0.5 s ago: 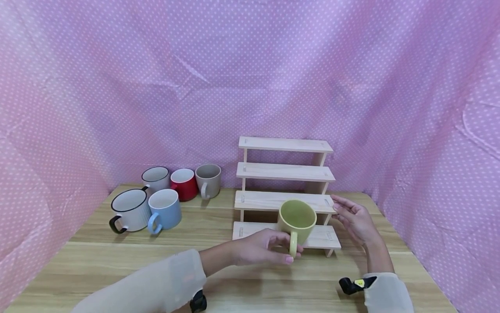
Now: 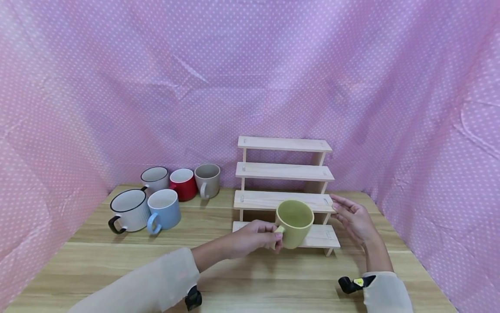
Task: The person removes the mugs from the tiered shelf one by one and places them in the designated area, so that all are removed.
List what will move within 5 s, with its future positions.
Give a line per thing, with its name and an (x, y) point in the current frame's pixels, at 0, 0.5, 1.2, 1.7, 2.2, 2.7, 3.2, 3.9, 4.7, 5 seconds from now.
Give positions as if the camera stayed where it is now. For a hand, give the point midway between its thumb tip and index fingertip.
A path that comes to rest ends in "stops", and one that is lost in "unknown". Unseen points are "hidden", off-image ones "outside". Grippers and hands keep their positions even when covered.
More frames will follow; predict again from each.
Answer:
yellow-green mug: (294, 223) (291, 222) (288, 222) (275, 218) (245, 206) (212, 201) (204, 211) (199, 210) stops
left hand: (281, 244) (273, 235) (264, 229) (248, 222) (215, 213) (183, 211) (183, 224) stops

